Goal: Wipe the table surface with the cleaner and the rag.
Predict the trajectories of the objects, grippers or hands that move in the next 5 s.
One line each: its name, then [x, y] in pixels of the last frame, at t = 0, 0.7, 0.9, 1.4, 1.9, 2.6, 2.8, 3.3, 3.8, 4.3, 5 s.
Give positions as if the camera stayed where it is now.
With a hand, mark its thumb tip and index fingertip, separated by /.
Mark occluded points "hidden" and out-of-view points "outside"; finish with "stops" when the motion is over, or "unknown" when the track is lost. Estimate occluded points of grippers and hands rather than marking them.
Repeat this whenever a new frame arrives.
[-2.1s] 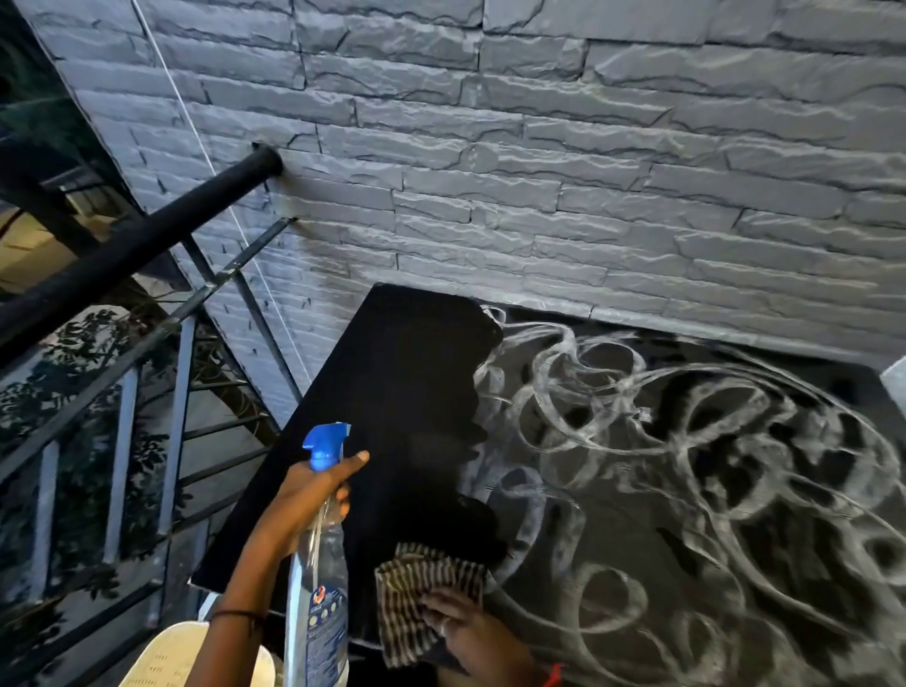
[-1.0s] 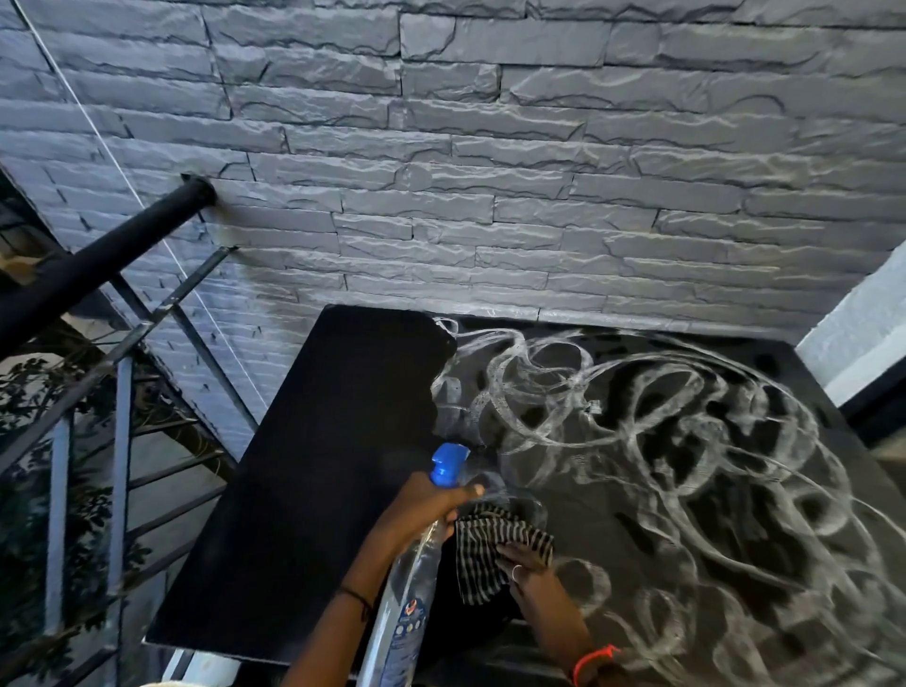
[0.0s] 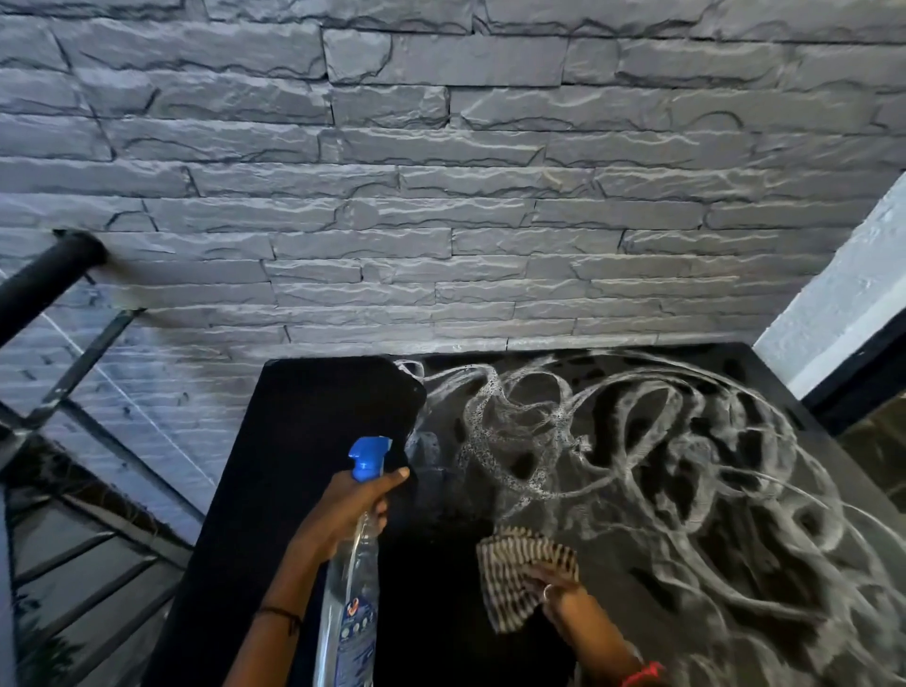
clear spray bottle with blue nozzle: [353, 575] [358, 517] [358, 504] [360, 481] [353, 474] [349, 463] [353, 463] [348, 452] [342, 452] [332, 440] [328, 441]
checkered rag: [521, 572] [472, 562] [512, 507] [423, 503] [496, 496] [450, 494] [496, 437] [425, 444] [426, 384] [449, 407] [394, 372]
left hand: [409, 474]/[394, 484] [412, 435]/[402, 443] [408, 425]/[397, 433] [403, 406]/[391, 415] [393, 402]/[383, 413] [389, 389]/[378, 402] [393, 390]/[381, 402] [382, 375]/[370, 386] [375, 378]/[366, 389] [362, 368]/[352, 380] [358, 371]/[346, 383]
right hand: [512, 602]/[510, 563] [468, 637]/[461, 569] [516, 527]/[496, 526] [429, 535]/[413, 551] [514, 526]/[491, 491] [469, 520]/[450, 514] [508, 443]/[498, 429] [444, 483]/[424, 464] [440, 395]/[436, 388] [467, 415]/[452, 401] [404, 375]/[396, 368]

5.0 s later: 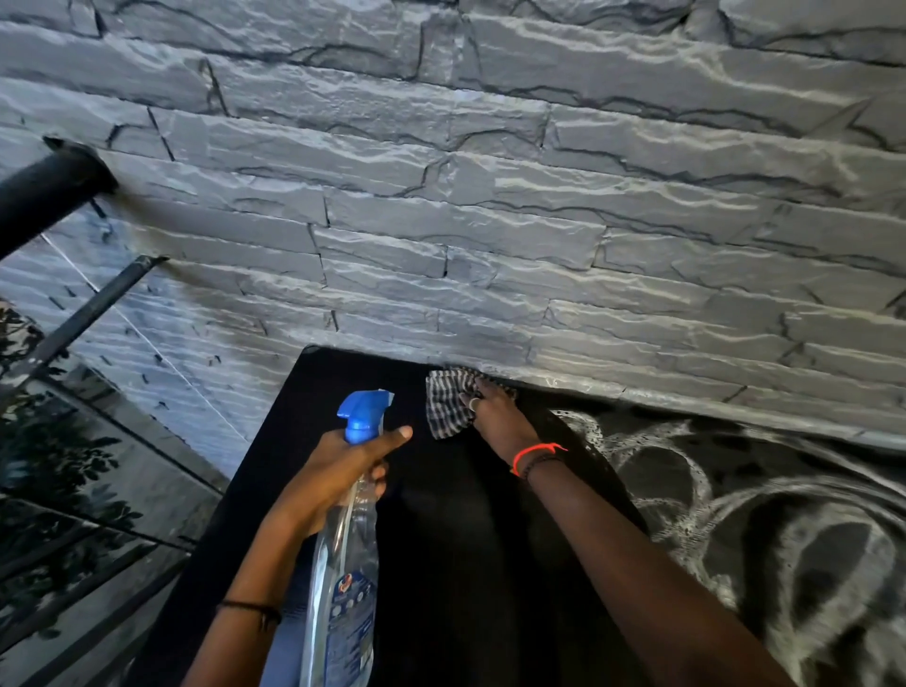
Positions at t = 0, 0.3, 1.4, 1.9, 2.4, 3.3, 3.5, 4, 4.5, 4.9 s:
clear spray bottle with blue nozzle: [348, 541] [376, 551] [455, 625] [498, 653] outside outside outside outside outside outside
checkered rag: [460, 399] [597, 422] [653, 472] [626, 560] [732, 528] [675, 686] outside outside outside outside
left hand: [413, 431]/[392, 443] [446, 442]/[422, 454] [529, 500]/[502, 506] [575, 528]/[545, 532] [732, 677]/[694, 670] outside outside outside outside outside
right hand: [473, 409]/[464, 394] [613, 443]/[609, 430] [680, 499]/[676, 500] [662, 588]/[641, 557] [771, 559]/[763, 549] outside/[677, 667] outside outside outside outside

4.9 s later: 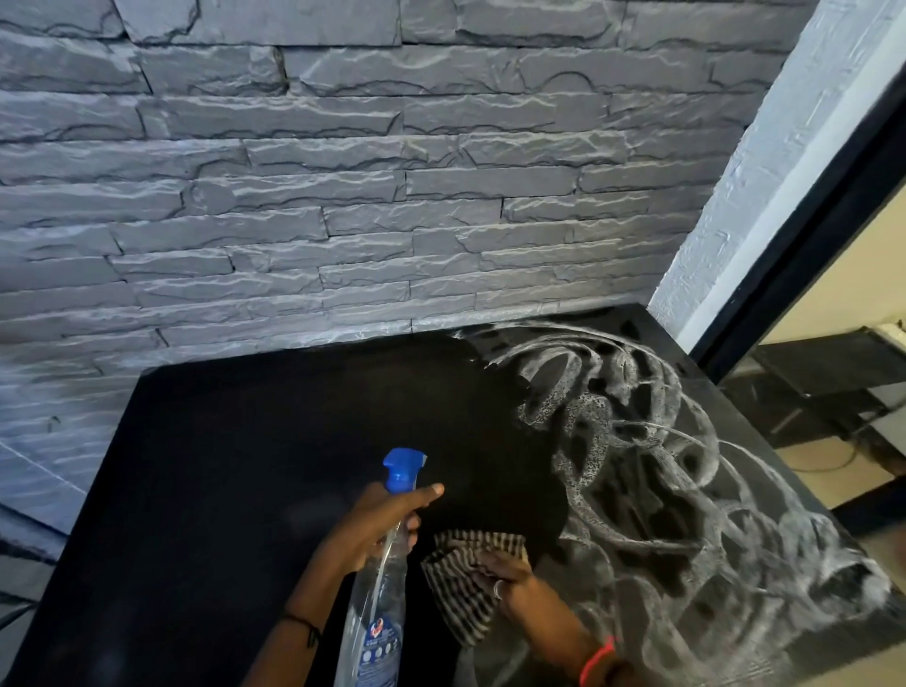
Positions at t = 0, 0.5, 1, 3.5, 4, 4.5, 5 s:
clear spray bottle with blue nozzle: [381, 586] [384, 603] [407, 672] outside outside [550, 659] [618, 628]
checkered rag: [471, 578] [462, 539] [543, 532] outside [576, 647] [679, 642] [692, 613]
left hand: [444, 491]/[431, 502] [450, 508]/[436, 523] [486, 576]/[459, 586] [484, 611]/[460, 618] [537, 605]/[511, 612] [621, 566]/[594, 575] [687, 540]/[654, 541]
right hand: [497, 583]/[477, 553] [473, 550]/[461, 540] [543, 561]/[556, 531] [555, 663]/[543, 632] [578, 650]/[575, 611] [705, 628]/[695, 648] [720, 622]/[691, 598]

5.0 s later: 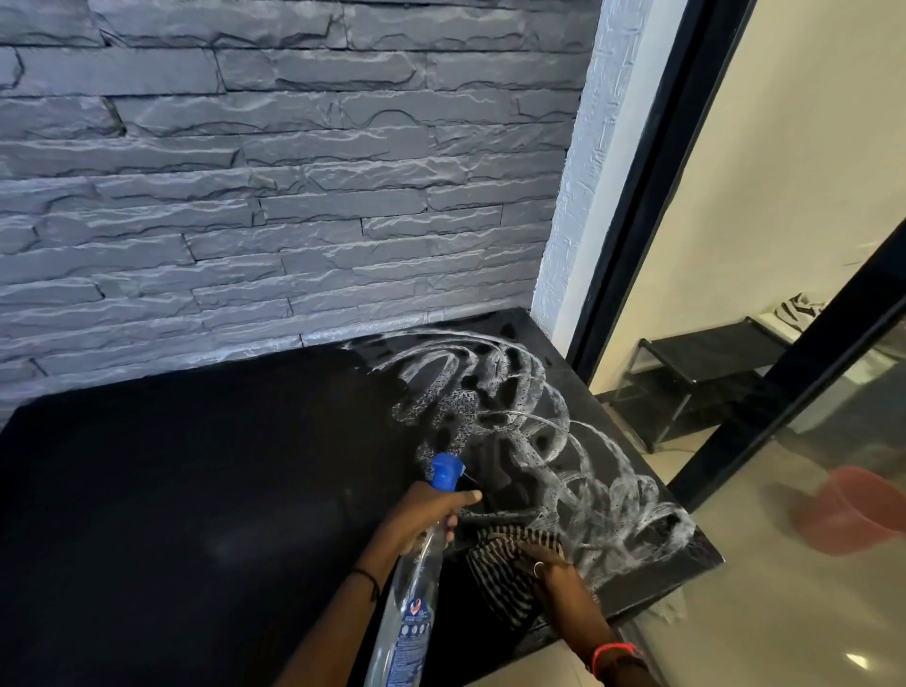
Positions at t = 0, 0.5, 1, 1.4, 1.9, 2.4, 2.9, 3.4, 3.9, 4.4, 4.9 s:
clear spray bottle with blue nozzle: [418, 581] [388, 594] [374, 558] [361, 557] [346, 492] [338, 467] [367, 449] [393, 429] [349, 426] [324, 419] [307, 423]
checkered rag: [511, 568] [513, 529] [459, 585] [473, 473] [472, 492] [400, 457] [487, 429] [469, 426] [442, 382] [408, 433] [409, 364]
left hand: [482, 498]/[460, 503] [445, 507]/[426, 522] [419, 464]/[406, 480] [403, 466]/[391, 483] [386, 413]/[376, 429] [378, 394]/[370, 413] [407, 385]/[399, 400] [434, 373]/[424, 377] [387, 362]/[373, 368] [357, 352]/[350, 360] [338, 358]/[331, 366]
right hand: [528, 572]/[516, 556] [513, 534]/[514, 531] [462, 613]/[460, 555] [482, 466]/[475, 462] [485, 498]/[473, 498] [417, 458]/[401, 447] [504, 438]/[491, 432] [476, 438]/[467, 429] [453, 390]/[447, 387] [426, 436]/[409, 430] [420, 365]/[414, 363]

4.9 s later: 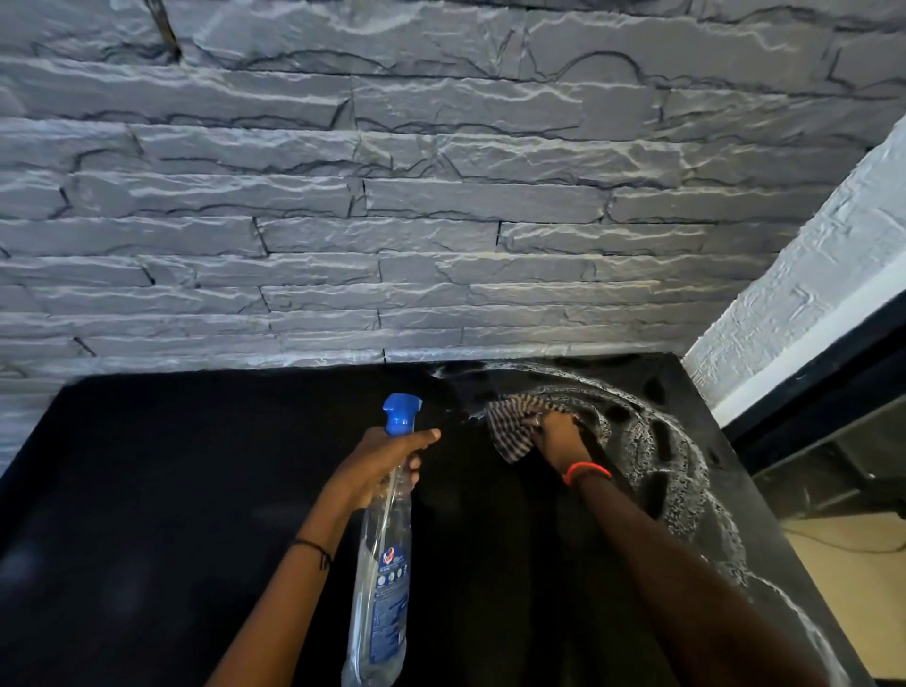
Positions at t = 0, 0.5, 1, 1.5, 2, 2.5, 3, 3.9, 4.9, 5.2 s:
clear spray bottle with blue nozzle: [385, 535] [390, 515] [385, 494] [398, 471] [466, 454] [450, 463] [404, 451] [397, 473] [438, 507] [450, 525]
checkered rag: [520, 424] [530, 496] [497, 405] [499, 491] [508, 492] [537, 454] [465, 387] [589, 373] [587, 429] [531, 513]
left hand: [440, 438]/[427, 444] [440, 423]/[429, 430] [439, 409]/[427, 417] [448, 391]/[436, 400] [534, 381]/[513, 380] [512, 380]/[493, 384] [448, 360]/[435, 372] [445, 385]/[431, 395] [493, 408]/[478, 417] [509, 421]/[491, 430]
right hand: [536, 431]/[524, 422] [557, 512]/[534, 491] [515, 416]/[504, 403] [519, 506]/[500, 481] [518, 502]/[499, 478] [559, 470]/[541, 452] [484, 395]/[469, 385] [605, 385]/[593, 369] [605, 433]/[600, 426] [547, 539]/[518, 528]

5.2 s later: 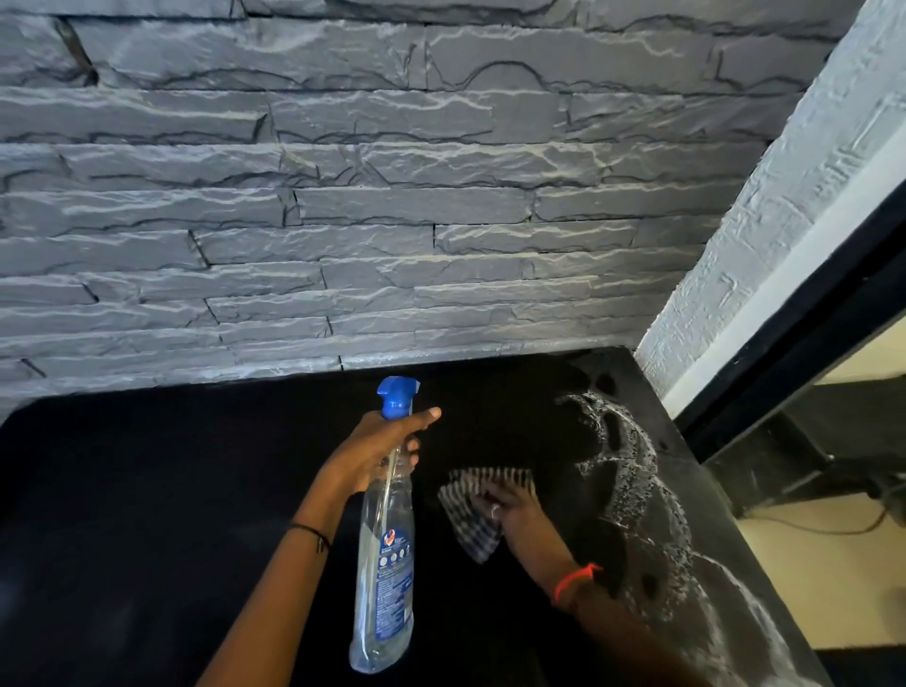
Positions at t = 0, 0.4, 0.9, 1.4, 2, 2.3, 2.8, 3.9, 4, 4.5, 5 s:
clear spray bottle with blue nozzle: [386, 518] [390, 563] [424, 624] outside outside outside outside outside outside outside outside
checkered rag: [481, 507] [557, 545] outside outside outside outside outside outside outside outside outside
left hand: [443, 415]/[428, 424] [455, 449]/[440, 457] [495, 502]/[477, 507] [516, 556]/[492, 558] [559, 668]/[527, 662] outside outside outside outside outside outside
right hand: [496, 531]/[470, 523] [566, 562]/[547, 532] outside outside outside outside outside outside outside outside outside

